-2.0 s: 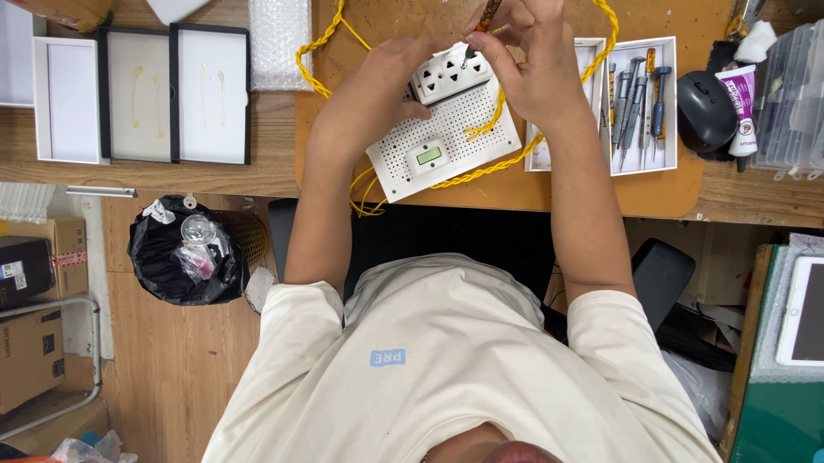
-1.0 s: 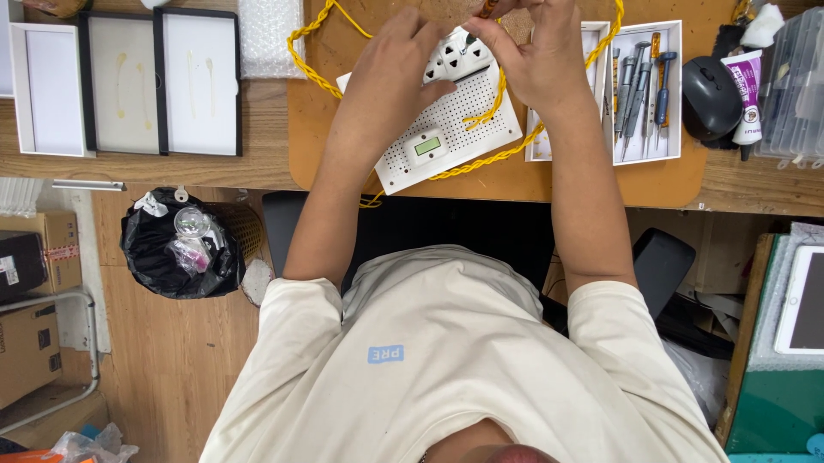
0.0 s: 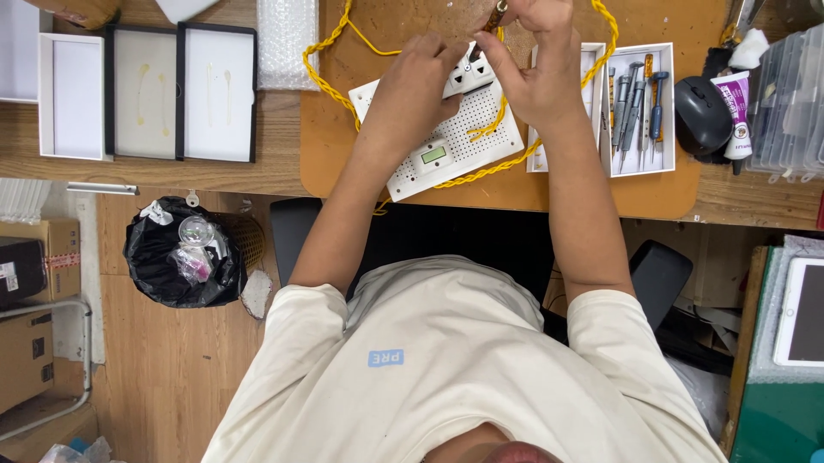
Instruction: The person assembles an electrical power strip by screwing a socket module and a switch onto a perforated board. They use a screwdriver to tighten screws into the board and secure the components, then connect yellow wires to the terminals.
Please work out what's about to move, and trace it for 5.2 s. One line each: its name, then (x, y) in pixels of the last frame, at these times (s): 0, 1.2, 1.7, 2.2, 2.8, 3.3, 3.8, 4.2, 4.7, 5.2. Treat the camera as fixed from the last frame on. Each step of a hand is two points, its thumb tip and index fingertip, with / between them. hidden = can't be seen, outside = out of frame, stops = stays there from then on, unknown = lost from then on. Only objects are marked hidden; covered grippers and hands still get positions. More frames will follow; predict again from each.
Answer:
left hand: (456, 99)/(463, 50) (456, 99)/(467, 48) (457, 100)/(467, 49) (459, 100)/(466, 47) (495, 76)/(484, 31) (488, 55)/(474, 60) (485, 50)/(485, 47) (492, 57)/(499, 20) (493, 55)/(463, 55) (492, 56)/(465, 57)
right hand: (480, 35)/(513, 2) (486, 28)/(514, 10) (478, 39)/(516, 14) (484, 28)/(520, 15) (487, 31)/outside (490, 30)/(517, 4) (478, 37)/outside (496, 19)/outside (486, 27)/outside (484, 33)/outside

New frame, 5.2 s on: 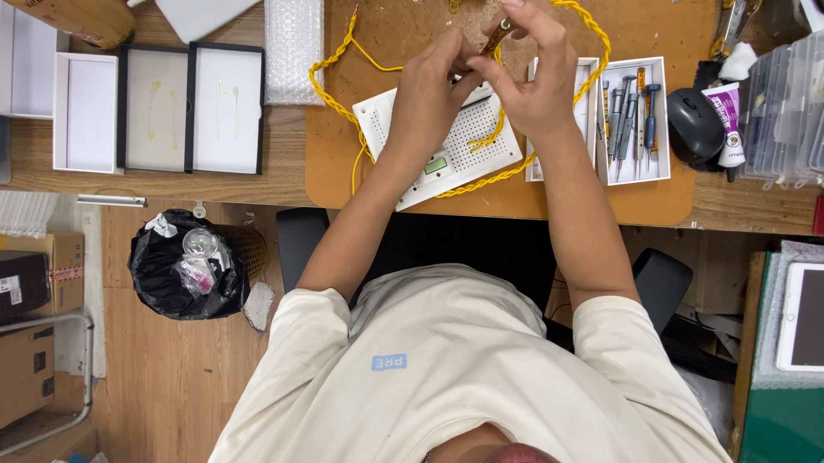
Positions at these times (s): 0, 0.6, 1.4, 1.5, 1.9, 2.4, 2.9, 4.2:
orange-handled precision screwdriver: (494, 39) (494, 38) (497, 33) (497, 34) (496, 31) (495, 27) (493, 31) (511, 25)
left hand: (488, 70)/(462, 71) (487, 75)/(461, 73) (475, 85)/(469, 72) (472, 84)/(471, 70) (473, 85)/(468, 71) (474, 83)/(471, 63) (473, 80)/(471, 66) (480, 75)/(474, 62)
right hand: (480, 49)/(516, 8) (476, 50)/(505, 13) (493, 42)/outside (486, 44)/(511, 1) (492, 40)/outside (485, 45)/outside (475, 48)/outside (507, 24)/outside

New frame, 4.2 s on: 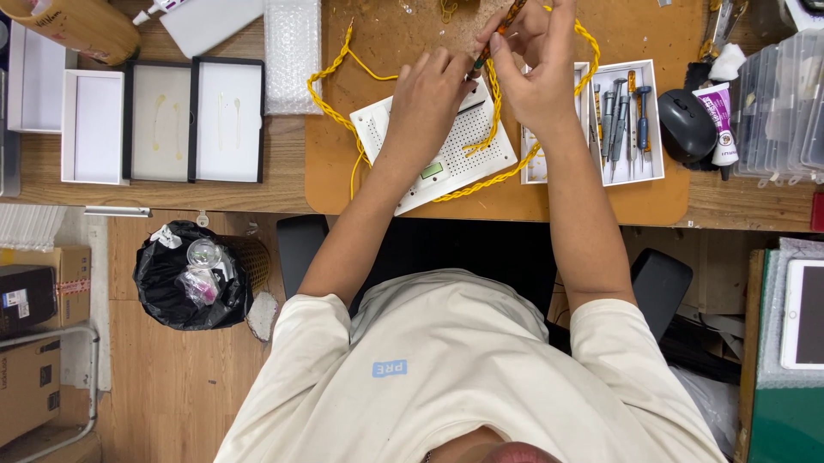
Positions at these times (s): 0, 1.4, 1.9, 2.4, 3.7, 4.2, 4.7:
orange-handled precision screwdriver: (500, 33) (546, 9) outside outside (540, 58) (509, 66) (480, 73)
white three-outlet socket cover: (471, 94) (450, 91) (450, 91) (450, 91) (457, 91) hidden hidden
left hand: (474, 82)/(467, 71) (390, 24)/outside unknown
right hand: (496, 33)/outside outside outside outside (531, 32)/(544, 43) (503, 54)/(520, 68) (470, 78)/(473, 72)

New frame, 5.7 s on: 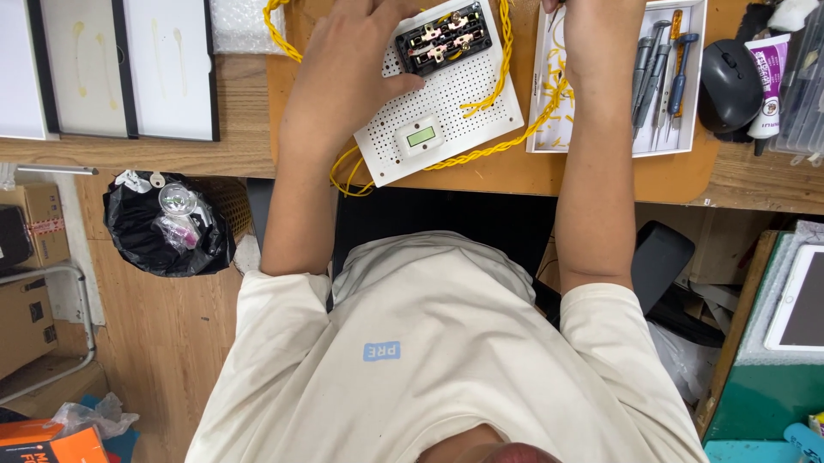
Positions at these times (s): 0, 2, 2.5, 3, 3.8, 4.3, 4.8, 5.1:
left hand: (417, 86)/(413, 20) (364, 5)/(346, 2) unknown
right hand: outside/(521, 22) outside/(548, 3) outside/(555, 0) outside/(574, 4) outside outside outside/(559, 1) (498, 80)/(545, 65)

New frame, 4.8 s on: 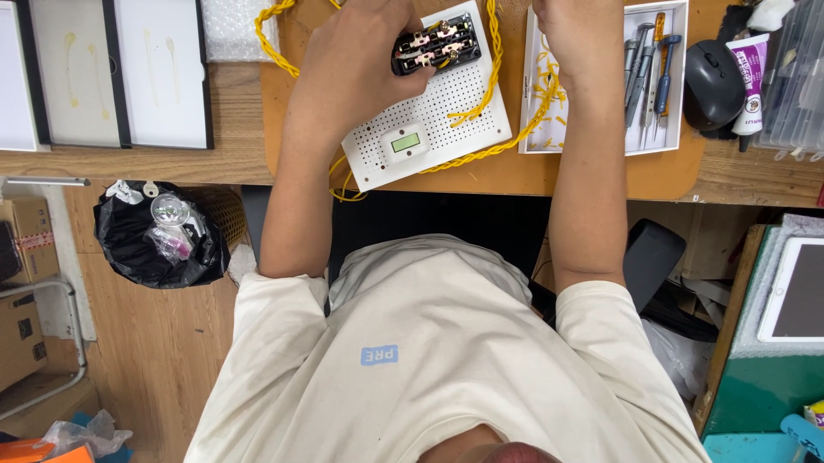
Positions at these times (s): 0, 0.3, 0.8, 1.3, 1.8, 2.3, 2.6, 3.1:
orange-handled precision screwdriver: hidden (524, 36) (501, 56) (531, 9) hidden hidden hidden hidden
white perforated board with mounted components: (422, 105) (418, 103) (422, 102) (413, 98) (412, 90) (418, 95) (414, 89) (413, 98)
bunch of loose thin yellow wires: (345, 183) (345, 183) (345, 183) (345, 183) (345, 183) (345, 183) (345, 183) (375, 224)
left hand: (426, 69)/(409, 44) (425, 66)/(411, 26) (426, 67)/(409, 34) (262, 16)/(236, 24) (284, 36)/(251, 52) (351, 183)/(292, 216) (374, 214)/(367, 193) (392, 236)/(387, 247)
right hand: outside/(544, 2) (488, 80)/(533, 64) (487, 101)/(478, 80) (484, 34)/(478, 24) (421, 52)/outside (416, 71)/(419, 11) (414, 66)/(420, 8) (406, 135)/(392, 27)

